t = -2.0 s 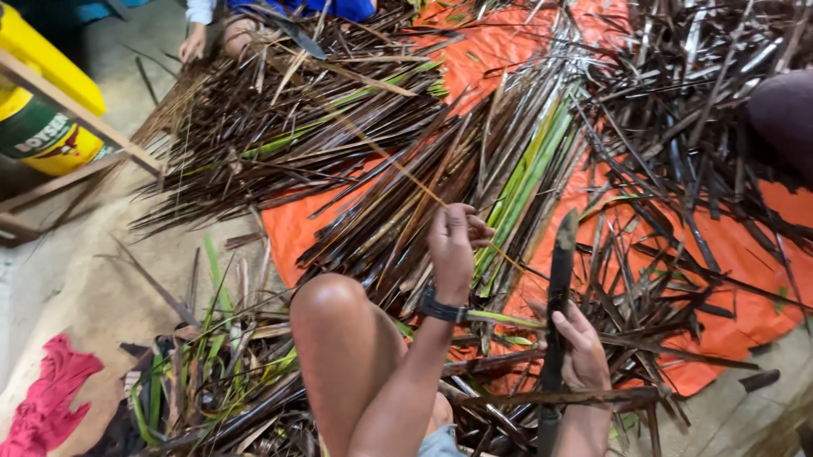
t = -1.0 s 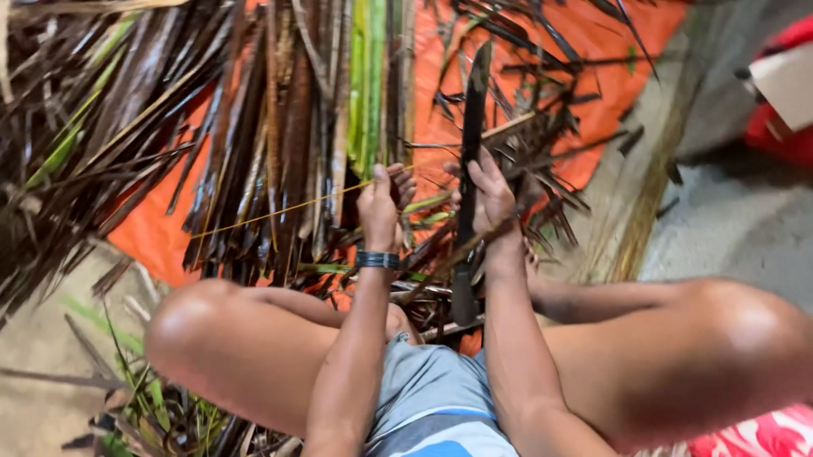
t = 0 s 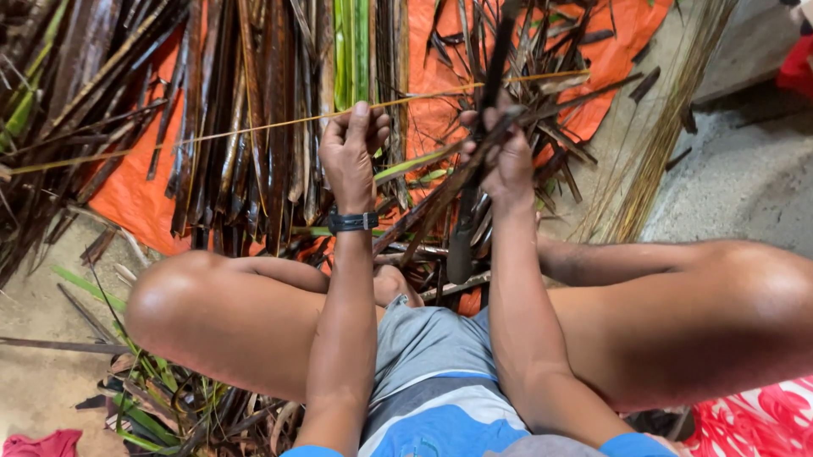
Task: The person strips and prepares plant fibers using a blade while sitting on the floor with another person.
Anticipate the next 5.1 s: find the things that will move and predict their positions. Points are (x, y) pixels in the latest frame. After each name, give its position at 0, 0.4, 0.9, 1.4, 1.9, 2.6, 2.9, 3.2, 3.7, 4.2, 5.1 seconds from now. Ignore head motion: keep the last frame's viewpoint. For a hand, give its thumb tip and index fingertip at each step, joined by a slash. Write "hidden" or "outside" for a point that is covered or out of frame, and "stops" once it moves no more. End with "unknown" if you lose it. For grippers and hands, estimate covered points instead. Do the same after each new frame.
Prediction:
machete with dark blade: (484, 124) (400, 131) (464, 130) (417, 132) (475, 132) (443, 133) (486, 131) (421, 130) (411, 134) (479, 141) (412, 137)
thin yellow palm midrib: (318, 118) (330, 128) (356, 129) (359, 130) (357, 134) (356, 136) (358, 134) (368, 138) (368, 136) (368, 134) (330, 125)
left hand: (359, 106)/(365, 114) (378, 113)/(381, 128) (384, 115)/(388, 120) (384, 114)/(387, 123) (385, 118)/(390, 126) (381, 118)/(387, 126) (375, 120)/(383, 125) (375, 124)/(383, 140) (393, 120)/(391, 139) (389, 125)/(386, 137) (374, 114)/(373, 115)
right hand: (492, 108)/(489, 101) (410, 150)/(407, 107) (467, 123)/(473, 85) (431, 143)/(433, 96) (471, 125)/(475, 86) (440, 145)/(436, 105) (487, 119)/(496, 81) (435, 146)/(431, 102) (423, 155)/(414, 106) (479, 126)/(482, 89) (419, 150)/(414, 108)

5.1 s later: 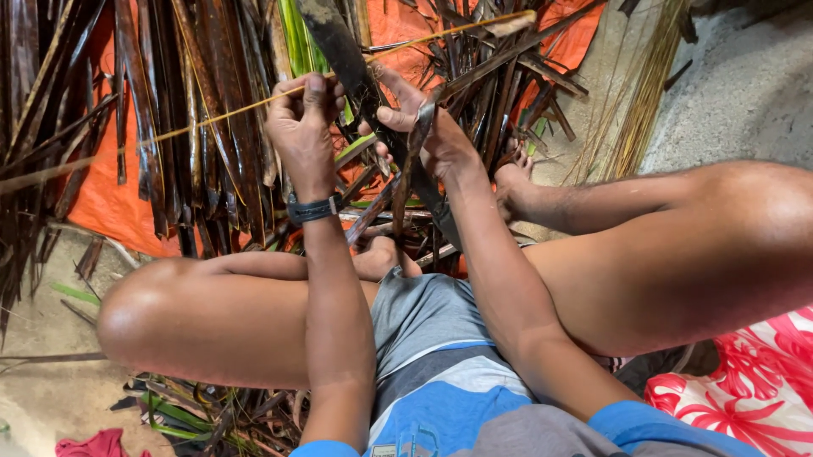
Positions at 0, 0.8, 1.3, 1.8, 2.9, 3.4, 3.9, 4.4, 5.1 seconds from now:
machete with dark blade: (368, 99) (468, 89) (436, 99) (388, 103) (442, 107) (383, 114) (460, 105) (433, 114) (427, 116)
thin yellow palm midrib: (273, 100) (298, 89) (321, 122) (307, 180) (289, 173) (302, 176) (306, 159) (313, 172) (321, 166)
left hand: (319, 80)/(320, 81) (271, 89)/(284, 91) (336, 89)/(361, 124) (363, 97)/(369, 91) (340, 105)/(347, 110) (344, 115)/(355, 104) (342, 103)/(349, 100) (354, 108)/(358, 103) (360, 111)/(366, 107)
right hand: (376, 114)/(367, 64) (477, 52)/(470, 30) (436, 71)/(426, 42) (387, 103)/(387, 96) (438, 81)/(434, 92) (383, 120)/(374, 87) (476, 50)/(465, 54) (417, 87)/(405, 63) (410, 89)/(401, 79)

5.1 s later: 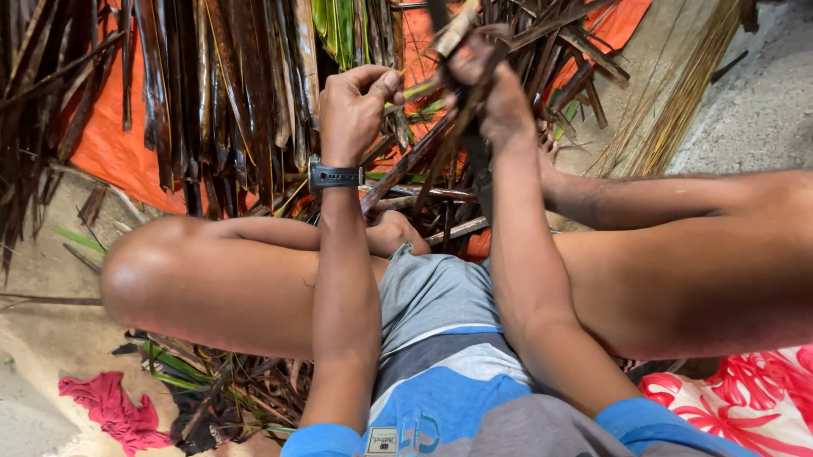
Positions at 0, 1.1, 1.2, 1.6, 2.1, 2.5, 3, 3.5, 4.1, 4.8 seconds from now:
machete with dark blade: (462, 89) (451, 88) (478, 77) (404, 83) (488, 72) (400, 76) (478, 76) (476, 78) (459, 72) (429, 136)
thin yellow palm midrib: (343, 133) (335, 131) (337, 127) (333, 126) (330, 124) (330, 122) (331, 123) (328, 124) (323, 131) outside
left hand: (390, 76)/(396, 72) (374, 74)/(386, 83) (372, 78)/(384, 87) (373, 70)/(384, 84) (367, 81)/(377, 86) (365, 77)/(376, 91) (368, 74)/(380, 89) (372, 79)/(382, 81) (375, 80)/(380, 82) (530, 14)/(546, 1)
right hand: (448, 57)/(438, 44) (449, 56)/(441, 46) (477, 41)/(475, 40) (417, 81)/(432, 31) (497, 19)/outside (409, 83)/(401, 43) (484, 22)/outside (475, 32)/outside (456, 46)/(462, 21) (453, 72)/(461, 67)

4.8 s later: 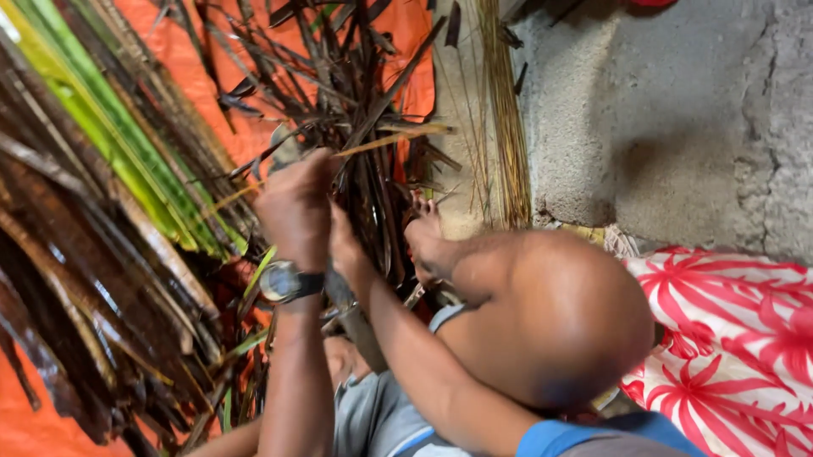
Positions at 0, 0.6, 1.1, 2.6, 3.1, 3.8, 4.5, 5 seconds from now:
machete with dark blade: (328, 260) (323, 218) (348, 236) (320, 222) (302, 256) (242, 257) (266, 256) (250, 259)
thin yellow palm midrib: (286, 178) (453, 123) hidden hidden hidden hidden hidden hidden
long brown palm leaflet: (146, 235) (146, 235) (146, 235) (149, 232) (115, 212) (241, 160) (248, 156) (238, 173)
left hand: (331, 169)/(335, 157) (483, 127)/(490, 125) (329, 191)/(303, 175) (199, 293)/(194, 298) (175, 289)/(176, 283) (224, 274)/(245, 262) (235, 280)/(245, 287) (249, 285)/(256, 261)
right hand: (317, 201)/(323, 190) (356, 161)/(365, 155) (327, 187)/(332, 181) (300, 188)/(307, 197) (276, 238)/(274, 232) (257, 261)/(237, 240) (294, 262)/(267, 250) (279, 258)/(257, 245)

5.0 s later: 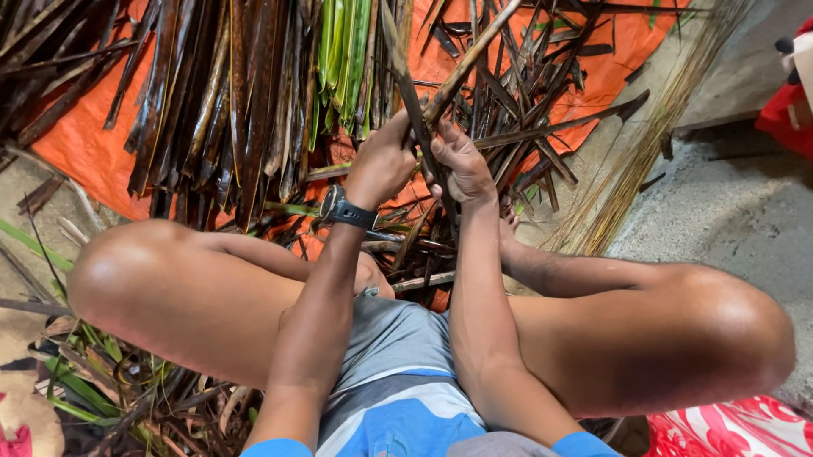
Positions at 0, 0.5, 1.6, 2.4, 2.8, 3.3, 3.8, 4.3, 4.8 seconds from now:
machete with dark blade: (418, 124) (489, 130) (412, 129) (409, 121) (473, 136) (415, 147) (466, 144) (410, 146) (455, 150)
long brown palm leaflet: (473, 57) (498, 90) (483, 75) (470, 70) (507, 86) (473, 79) (510, 89) (473, 75) (490, 81)
left hand: (419, 136)/(433, 125) (393, 149)/(404, 154) (402, 133)/(407, 125) (406, 136)/(410, 131) (402, 145)/(414, 145) (393, 132)/(404, 122) (393, 139)/(409, 130) (386, 123)/(398, 115) (406, 132)/(422, 126)
right hand: (434, 142)/(434, 118) (496, 112)/(498, 101) (420, 134)/(412, 113) (423, 140)/(418, 120) (477, 116)/(479, 100) (418, 139)/(417, 113) (482, 117)/(482, 114) (413, 149)/(407, 115) (469, 125)/(460, 114)

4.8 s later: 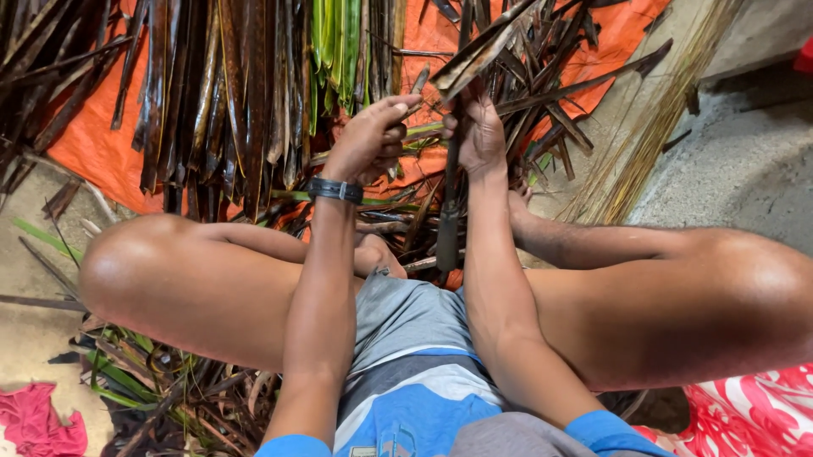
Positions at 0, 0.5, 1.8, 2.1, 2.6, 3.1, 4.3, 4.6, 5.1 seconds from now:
machete with dark blade: (457, 121) (461, 130) (421, 120) (453, 120) (465, 109) (448, 110) (460, 108) (496, 106) (426, 101)
long brown palm leaflet: (489, 41) (482, 69) (492, 46) (493, 49) (481, 71) (468, 77) (468, 91) (489, 99) (469, 84)
left hand: (402, 104)/(420, 96) (372, 117)/(396, 96) (383, 105)/(397, 83) (373, 114)/(389, 94) (385, 124)/(395, 123) (412, 103)/(418, 108) (393, 101)/(405, 107) (384, 111)/(393, 116) (386, 90)/(390, 109)
right hand: (470, 92)/(460, 81) (472, 88)/(466, 78) (434, 108)/(427, 87) (451, 103)/(448, 86) (473, 93)/(476, 70) (450, 102)/(452, 78) (460, 106)/(461, 77) (509, 88)/(519, 57) (441, 119)/(438, 106)

